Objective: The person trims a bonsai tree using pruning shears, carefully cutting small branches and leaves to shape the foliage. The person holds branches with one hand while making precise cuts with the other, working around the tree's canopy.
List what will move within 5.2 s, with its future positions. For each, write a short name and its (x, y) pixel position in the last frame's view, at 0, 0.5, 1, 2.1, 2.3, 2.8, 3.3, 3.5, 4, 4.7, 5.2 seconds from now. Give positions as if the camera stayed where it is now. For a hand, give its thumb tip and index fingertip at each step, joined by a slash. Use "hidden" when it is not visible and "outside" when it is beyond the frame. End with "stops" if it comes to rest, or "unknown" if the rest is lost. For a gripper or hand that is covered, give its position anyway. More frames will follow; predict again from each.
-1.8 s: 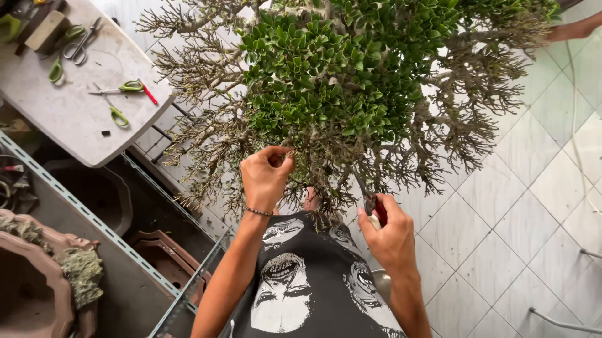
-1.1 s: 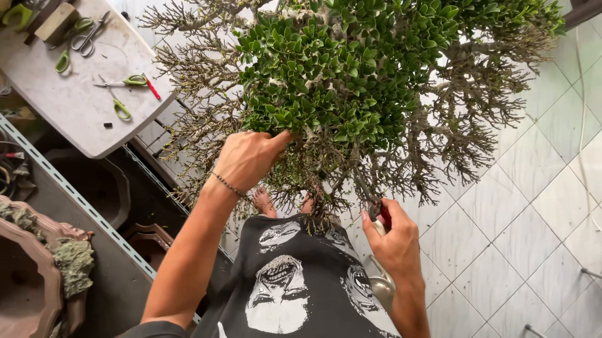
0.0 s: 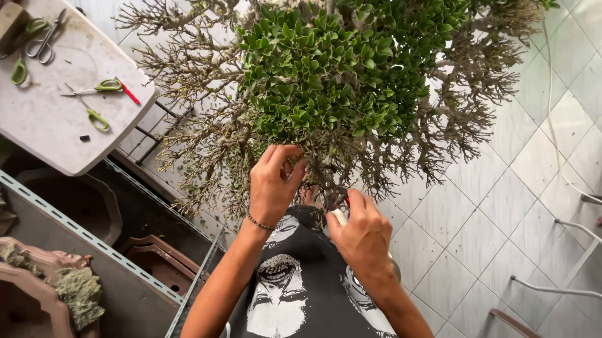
pruning shears with red and white handles: (334, 199) (327, 191) (327, 191) (329, 184) (338, 191) (342, 196) (352, 218) (345, 226) (295, 211) (295, 188) (299, 191)
left hand: (305, 159)/(302, 151) (300, 158)/(304, 147) (300, 158)/(305, 148) (300, 157)/(304, 146) (295, 167)/(289, 157) (303, 174)/(304, 168) (237, 203)/(251, 207) (180, 251)/(177, 269) (262, 160)/(263, 152) (272, 137)/(276, 134) (278, 157)/(266, 152)
right hand: (334, 212)/(350, 192) (325, 200)/(342, 182) (319, 202)/(323, 197) (323, 194)/(331, 197) (334, 207)/(330, 208) (339, 210)/(334, 210) (347, 233)/(341, 222) (339, 238)/(334, 232) (300, 209)/(282, 220) (304, 188)/(276, 186) (307, 195)/(285, 194)

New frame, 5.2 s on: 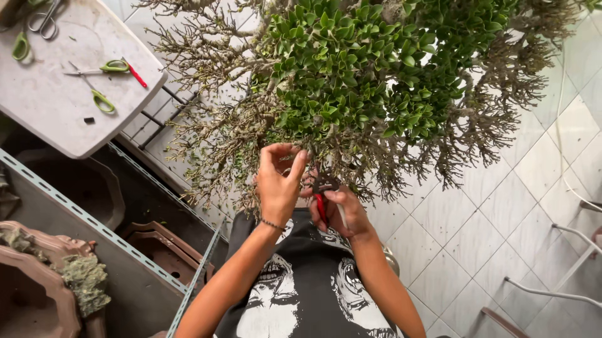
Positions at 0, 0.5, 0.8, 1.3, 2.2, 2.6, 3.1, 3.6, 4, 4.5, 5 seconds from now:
pruning shears with red and white handles: (320, 189) (318, 180) (318, 180) (317, 174) (317, 174) (323, 208) (336, 229) (366, 223) (411, 182) (395, 167) (402, 164)
left hand: (303, 154)/(289, 147) (305, 140)/(297, 130) (304, 140)/(298, 128) (304, 140)/(299, 128) (307, 141)/(301, 131) (311, 148)/(308, 136) (309, 145)/(308, 137) (277, 166)/(288, 175) (225, 195)/(209, 181) (380, 134)/(379, 115) (363, 134)/(368, 118)
right hand: (328, 194)/(304, 191) (327, 183)/(304, 180) (325, 182)/(303, 180) (322, 178)/(303, 186) (322, 179)/(301, 186) (323, 213)/(309, 223) (335, 239)/(320, 236) (363, 237)/(362, 214) (401, 189)/(410, 168) (396, 173)/(405, 153) (401, 171)/(411, 146)

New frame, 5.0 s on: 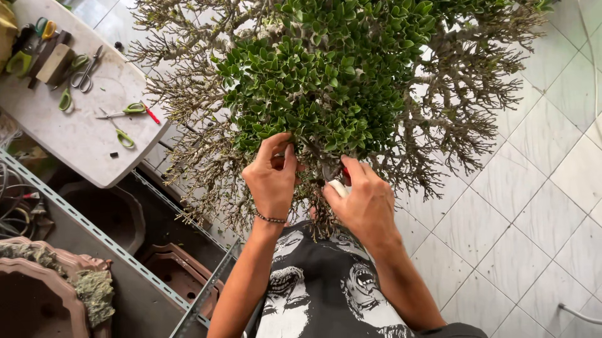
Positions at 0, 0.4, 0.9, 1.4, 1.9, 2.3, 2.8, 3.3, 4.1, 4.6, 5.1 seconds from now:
pruning shears with red and white handles: (334, 175) (332, 173) (328, 170) (325, 167) (327, 167) (328, 168) (332, 174) (331, 170) (331, 158) (329, 153) (336, 156)
left hand: (290, 149)/(290, 135) (288, 150)/(288, 139) (288, 149)/(286, 138) (287, 148)/(285, 138) (287, 149)/(283, 138) (287, 147)/(284, 138) (288, 147)/(286, 137) (291, 148)/(291, 140) (280, 138)/(278, 131) (275, 136)/(271, 130) (270, 137)/(279, 121)
right hand: (331, 181)/(342, 158) (331, 180)/(339, 164) (329, 178)/(338, 159) (328, 178)/(335, 162) (330, 177)/(336, 161) (327, 177)/(333, 162) (326, 181)/(332, 168) (324, 180)/(327, 168) (334, 173)/(340, 140) (337, 167)/(339, 134) (337, 173)/(346, 140)

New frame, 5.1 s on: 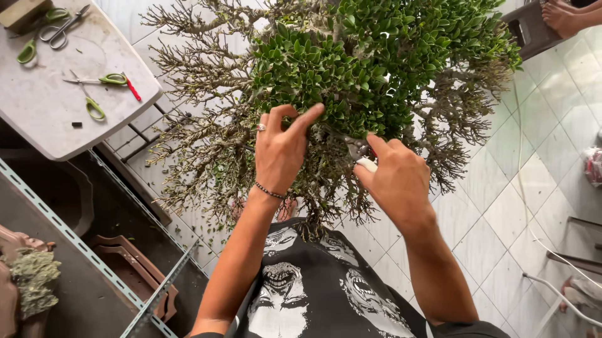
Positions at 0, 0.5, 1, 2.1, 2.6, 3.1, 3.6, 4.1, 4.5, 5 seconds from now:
pruning shears with red and white handles: (359, 152) (352, 157) (347, 160) (350, 155) (353, 161) (341, 170) (338, 163) (333, 162) (334, 161) (335, 156)
left hand: (300, 124)/(316, 109) (307, 120)/(308, 110) (317, 117)/(319, 111) (316, 119)/(317, 114) (306, 122)/(310, 116) (305, 128)/(306, 119) (302, 128)/(304, 115) stops
right hand: (358, 168)/(371, 139) (343, 160)/(358, 159) (339, 160)/(351, 163) (341, 157)/(341, 172) (345, 163)/(343, 174) (337, 179)/(353, 173) (335, 171)/(349, 164) (331, 170)/(343, 164) (333, 168)/(346, 163) (336, 164)/(346, 160)

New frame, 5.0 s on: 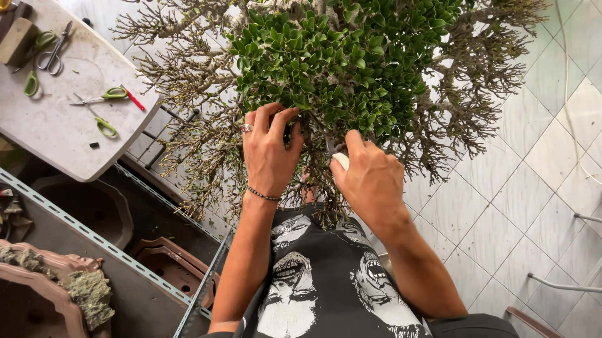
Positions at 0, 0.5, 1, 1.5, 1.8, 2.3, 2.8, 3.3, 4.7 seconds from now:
pruning shears with red and white handles: (337, 149) (337, 132) (342, 130) (348, 173) (348, 167) (344, 166) (347, 163) (363, 148) (349, 163)
left hand: (294, 124)/(294, 111) (295, 126)/(293, 110) (291, 127)/(296, 104) (304, 137)/(297, 125) (305, 130)/(303, 120) (305, 129)/(301, 119) (305, 131)/(303, 121) stops
right hand: (338, 158)/(349, 151) (330, 143)/(357, 133) (340, 144)/(360, 145) (343, 188)/(362, 165) (347, 180)/(365, 154) (341, 177)/(354, 158) (346, 172)/(358, 155) (358, 158)/(373, 143) (344, 172)/(347, 182)

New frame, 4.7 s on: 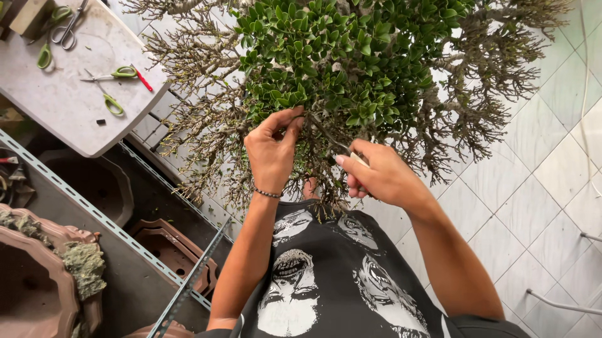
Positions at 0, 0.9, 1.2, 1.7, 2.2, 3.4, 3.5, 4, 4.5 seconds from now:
pruning shears with red and white handles: (346, 151) (351, 192) (340, 177) (334, 157) (327, 154) (335, 152) (334, 151) (333, 161) (329, 154)
left hand: (302, 119)/(302, 108) (214, 174)/(204, 180) (209, 222)/(184, 195) (300, 111)/(289, 95) (294, 117)/(280, 93) (293, 113)/(284, 102) (296, 114)/(288, 101) (293, 115)/(285, 99) (291, 117)/(285, 102)
right hand: (340, 159)/(343, 171) (351, 203)/(351, 202) (338, 183)/(329, 193) (329, 159)/(346, 156) (324, 159)/(337, 157) (334, 159)/(348, 150) (334, 159)/(347, 148) (323, 166)/(334, 168) (320, 158)/(327, 168)

